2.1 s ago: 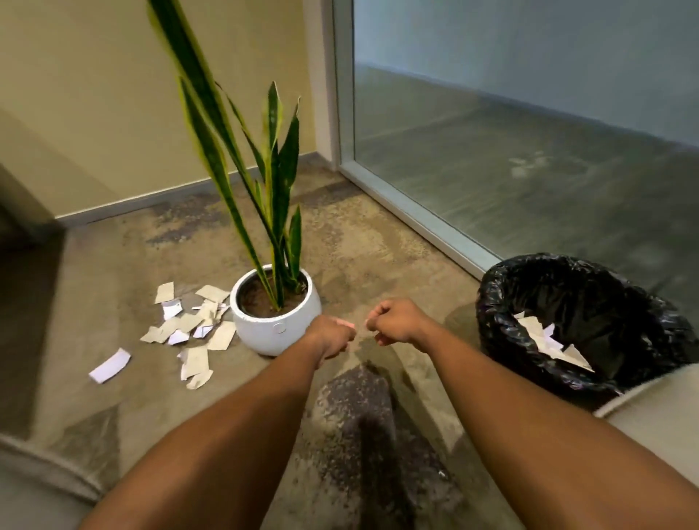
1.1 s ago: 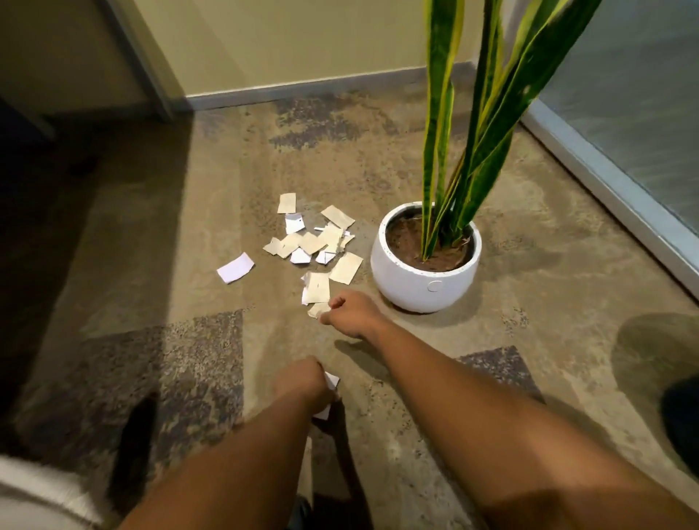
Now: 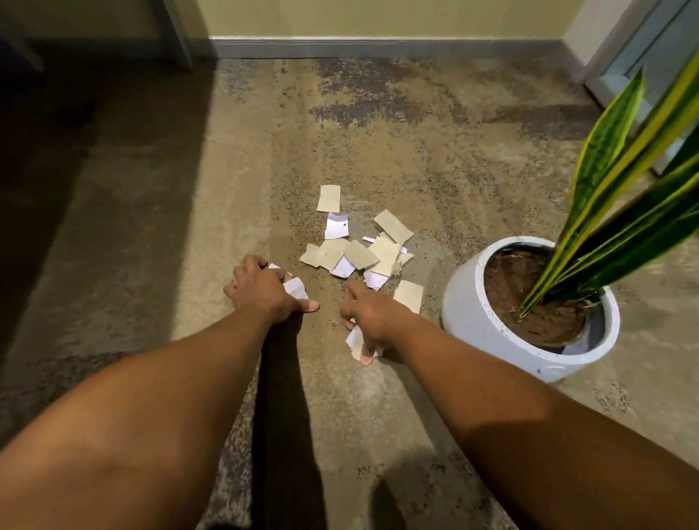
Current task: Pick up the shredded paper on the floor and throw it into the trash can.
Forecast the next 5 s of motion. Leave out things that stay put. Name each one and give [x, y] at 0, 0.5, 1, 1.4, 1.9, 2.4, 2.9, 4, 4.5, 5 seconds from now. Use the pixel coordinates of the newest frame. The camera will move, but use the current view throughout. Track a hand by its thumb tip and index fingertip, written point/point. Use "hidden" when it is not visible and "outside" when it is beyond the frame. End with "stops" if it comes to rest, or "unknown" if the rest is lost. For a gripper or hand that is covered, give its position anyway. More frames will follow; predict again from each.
white paper scraps: [288, 284] [295, 284] [371, 383] [533, 451] outside outside outside hidden hidden hidden
small bunch of beige and white paper scraps: [358, 343] [365, 352] [459, 413] [627, 439] outside outside hidden hidden hidden hidden
left hand: [322, 304]/[287, 280] [305, 287]/[292, 289] [393, 386]/[378, 381] [565, 469]/[531, 439] outside outside outside [435, 277]/[438, 267] [360, 258]/[353, 233] [364, 251]/[306, 240]
right hand: [377, 359]/[357, 328] [377, 353]/[366, 352] [454, 430]/[452, 423] [624, 463]/[627, 470] outside outside outside [469, 303]/[466, 292] [373, 283]/[385, 273] [370, 254]/[408, 243]

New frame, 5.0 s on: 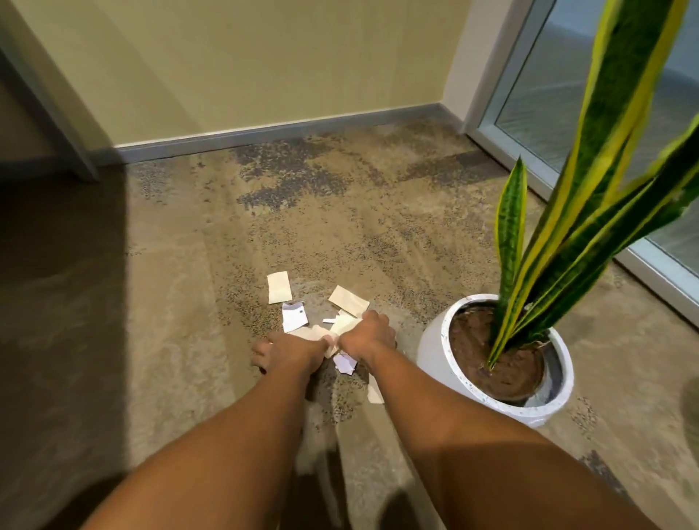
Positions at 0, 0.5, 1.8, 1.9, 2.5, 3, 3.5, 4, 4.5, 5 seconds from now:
large bunch of beige and white paper scraps: [331, 337] [331, 343] [401, 379] [415, 382] [650, 374] outside outside outside outside hidden
left hand: [329, 336]/[265, 339] [327, 344]/[286, 336] [401, 383]/[395, 386] [418, 394]/[413, 390] [655, 398]/[654, 399] outside outside outside [566, 451]/[561, 460] [417, 425]/[407, 407]
right hand: [335, 339]/[367, 315] [329, 355]/[356, 325] [434, 404]/[428, 367] [452, 414]/[447, 380] outside outside outside outside [617, 508]/[626, 499] [478, 508]/[458, 477]

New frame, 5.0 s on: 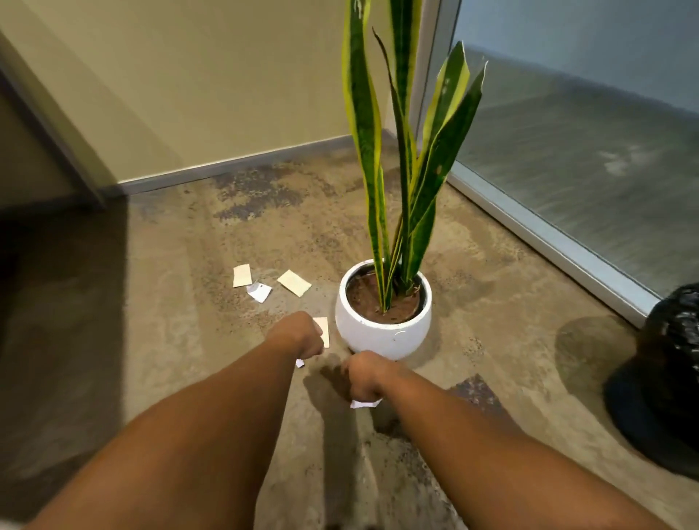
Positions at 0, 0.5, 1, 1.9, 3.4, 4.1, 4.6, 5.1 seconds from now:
beige and printed white paper scraps: [320, 332] [320, 332] [315, 341] [312, 328] [313, 356] [455, 362] [650, 307] outside
left hand: [318, 344]/[317, 338] [301, 350]/[290, 320] [299, 363]/[292, 331] [293, 338]/[296, 322] [288, 360]/[286, 369] [430, 396]/[415, 396] [652, 314]/[623, 320] outside
right hand: [357, 395]/[352, 382] [353, 370]/[346, 365] [309, 357]/[319, 352] [302, 343]/[299, 340] [312, 359]/[308, 361] [492, 369]/[488, 364] outside outside

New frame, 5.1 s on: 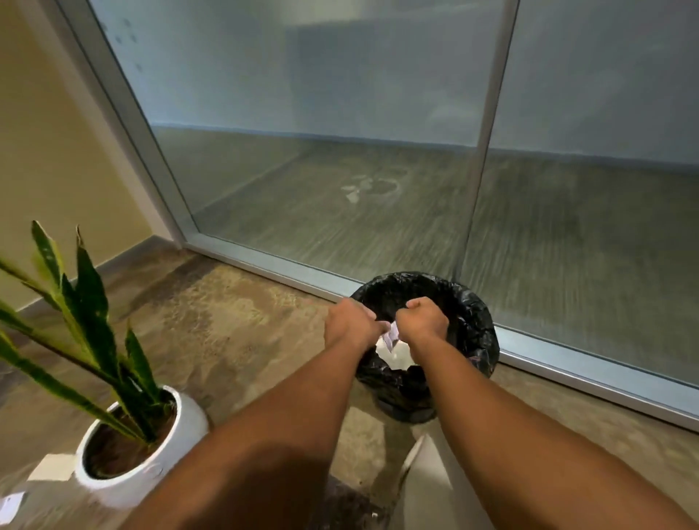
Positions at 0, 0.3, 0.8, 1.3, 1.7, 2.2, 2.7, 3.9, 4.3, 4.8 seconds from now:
beige and printed white paper scraps: [391, 334] [411, 342] [411, 342] hidden hidden hidden hidden hidden hidden hidden
beige and white paper scrap pair: [10, 508] [10, 508] [10, 508] [10, 508] [10, 508] [17, 492] [42, 490] [38, 509] [36, 495] [84, 490]
beige rectangular paper scrap: [52, 468] [52, 468] [52, 468] [52, 468] [52, 468] [39, 470] [63, 461] [27, 507] [51, 485] [87, 453]
left hand: [392, 324]/[378, 321] [341, 320]/[346, 320] [201, 434]/[204, 434] [2, 529]/outside outside [20, 502]/outside [19, 513]/outside outside outside outside/[24, 524]
right hand: [404, 315]/[401, 305] [346, 307]/[350, 303] [188, 409]/[204, 423] outside/[3, 515] outside [11, 501]/[30, 470] [49, 511]/[37, 475] outside/[13, 495] outside [60, 463]/[67, 452]

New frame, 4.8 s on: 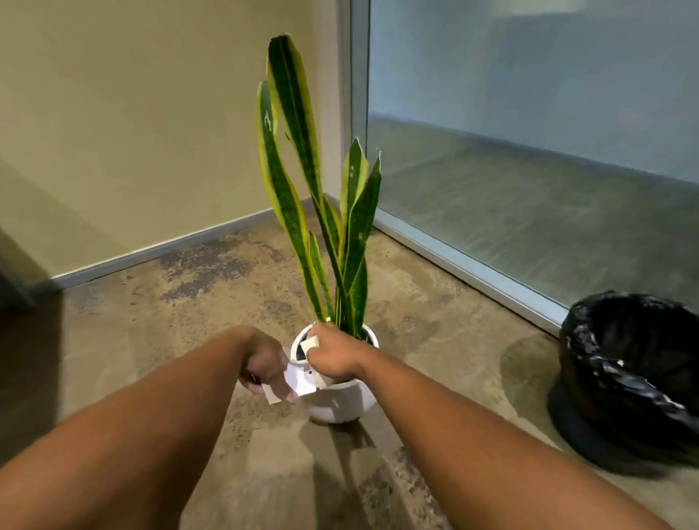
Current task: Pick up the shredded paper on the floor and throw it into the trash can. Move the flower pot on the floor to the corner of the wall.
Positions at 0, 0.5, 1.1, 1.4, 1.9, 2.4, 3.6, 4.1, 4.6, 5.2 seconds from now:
beige and white paper scrap pair: [293, 381] [425, 338] [580, 313] [601, 321] [625, 376] [625, 376] hidden hidden hidden hidden
beige rectangular paper scrap: [311, 352] [453, 325] [624, 314] [639, 318] [673, 402] [673, 402] hidden hidden hidden hidden
left hand: [290, 401]/[276, 388] [447, 359]/[449, 353] [615, 335]/[605, 329] [650, 339]/[642, 337] [571, 308]/[573, 300] [441, 318]/[443, 314] [294, 340]/[316, 348] [298, 334]/[332, 336] [291, 257]/[326, 266] outside
right hand: [315, 350]/[311, 344] [473, 321]/[457, 309] [664, 325]/[645, 312] [674, 326]/[674, 321] [585, 299]/[582, 299] [466, 320]/[470, 318] [368, 337]/[367, 343] [367, 334]/[352, 344] [378, 261]/[363, 273] outside

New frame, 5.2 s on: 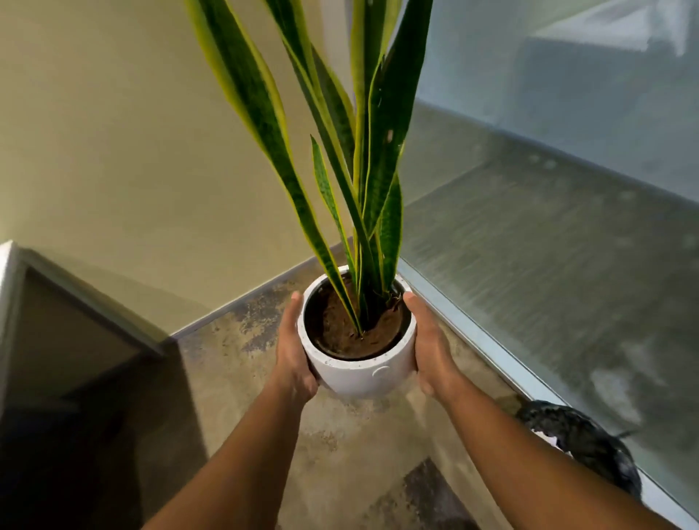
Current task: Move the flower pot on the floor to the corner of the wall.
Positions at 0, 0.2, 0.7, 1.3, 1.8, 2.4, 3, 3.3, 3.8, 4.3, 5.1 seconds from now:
left hand: [301, 296]/[341, 298] [280, 233]/[335, 239] [250, 114]/[307, 129] [260, 66]/[298, 82] [289, 104]/[312, 114] [310, 195]/[324, 199] [322, 231]/[335, 231] [324, 235]/[335, 237] stops
right hand: [402, 297]/[385, 300] [407, 227]/[383, 240] [374, 109]/[354, 137] [338, 78]/[332, 101] [344, 102]/[339, 111] [347, 194]/[348, 198] [352, 232]/[350, 232] [353, 235]/[355, 240] [353, 236]/[355, 243] [356, 236]/[360, 244] [358, 237]/[361, 243]

